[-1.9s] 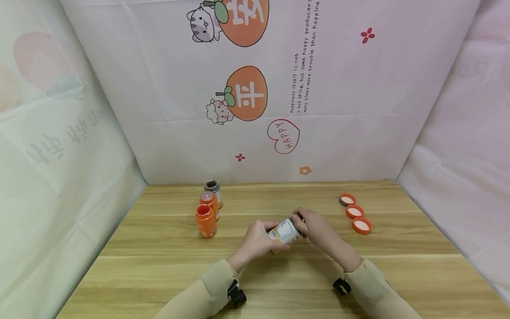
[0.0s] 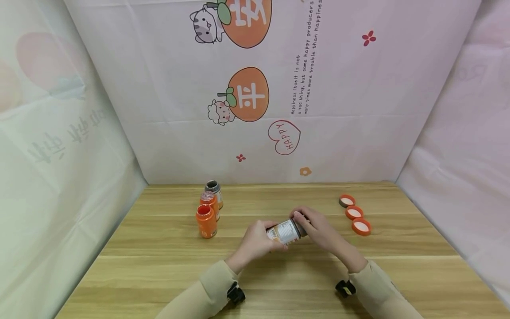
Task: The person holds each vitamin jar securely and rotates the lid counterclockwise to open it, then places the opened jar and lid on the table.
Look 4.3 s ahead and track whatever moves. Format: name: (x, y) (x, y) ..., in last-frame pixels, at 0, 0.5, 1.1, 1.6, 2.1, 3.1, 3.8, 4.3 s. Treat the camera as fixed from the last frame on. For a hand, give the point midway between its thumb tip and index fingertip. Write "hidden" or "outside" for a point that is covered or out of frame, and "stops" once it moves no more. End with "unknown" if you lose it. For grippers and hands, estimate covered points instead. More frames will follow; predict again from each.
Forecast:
right hand: (297, 216) (299, 217) (300, 218) (299, 217) (299, 219) (300, 228) (302, 230) (300, 217)

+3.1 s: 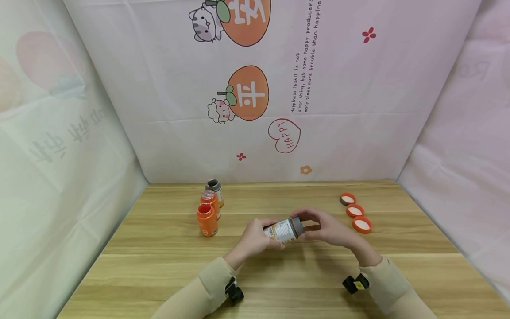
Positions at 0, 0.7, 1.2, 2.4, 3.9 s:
right hand: (300, 226) (302, 228) (300, 215) (299, 220) (301, 226)

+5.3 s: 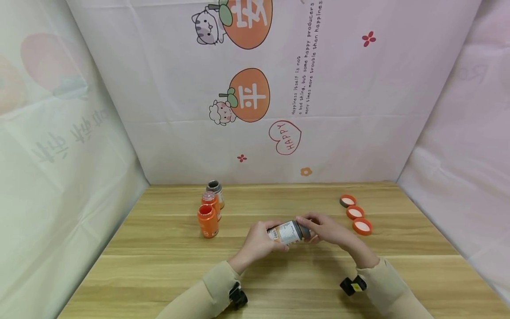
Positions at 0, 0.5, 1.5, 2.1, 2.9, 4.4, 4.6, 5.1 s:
right hand: (302, 220) (303, 223) (304, 229) (304, 228) (303, 221) (304, 230) (303, 229) (306, 226)

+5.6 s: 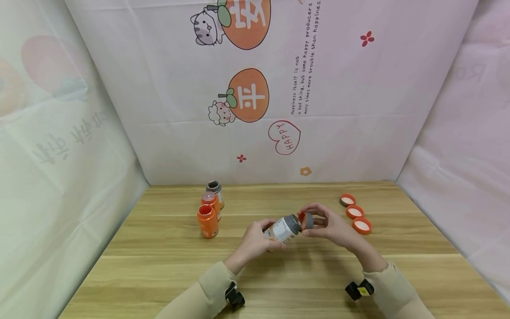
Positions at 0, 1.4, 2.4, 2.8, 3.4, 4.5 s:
gray vitamin jar with white label: (281, 230) (263, 229) (243, 230) (237, 230) (231, 232) (224, 237)
gray and orange jar lid: (306, 221) (327, 224) (343, 231) (348, 236) (358, 240) (366, 244)
left hand: (289, 235) (271, 231) (252, 231) (247, 231) (240, 232) (230, 237)
right hand: (308, 222) (327, 221) (342, 231) (348, 236) (360, 240) (369, 243)

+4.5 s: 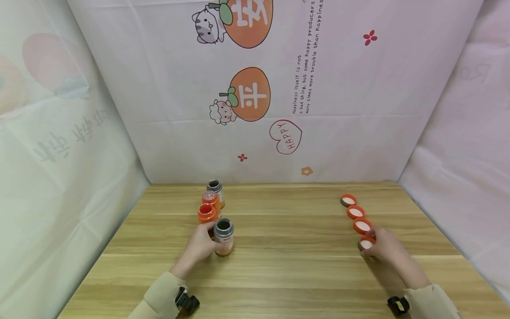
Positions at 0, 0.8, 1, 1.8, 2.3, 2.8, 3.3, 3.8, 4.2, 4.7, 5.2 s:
gray vitamin jar with white label: (224, 237) (212, 237) (209, 238) (203, 237) stops
left hand: (230, 236) (218, 238) (216, 239) (209, 238) (208, 236) (206, 245) (205, 252) (210, 260) (227, 260) (246, 243) (262, 226)
right hand: (370, 244) (375, 245) (376, 245) (377, 244) (378, 243) (379, 246) (382, 256) (377, 256) (365, 253) (347, 244) (332, 233)

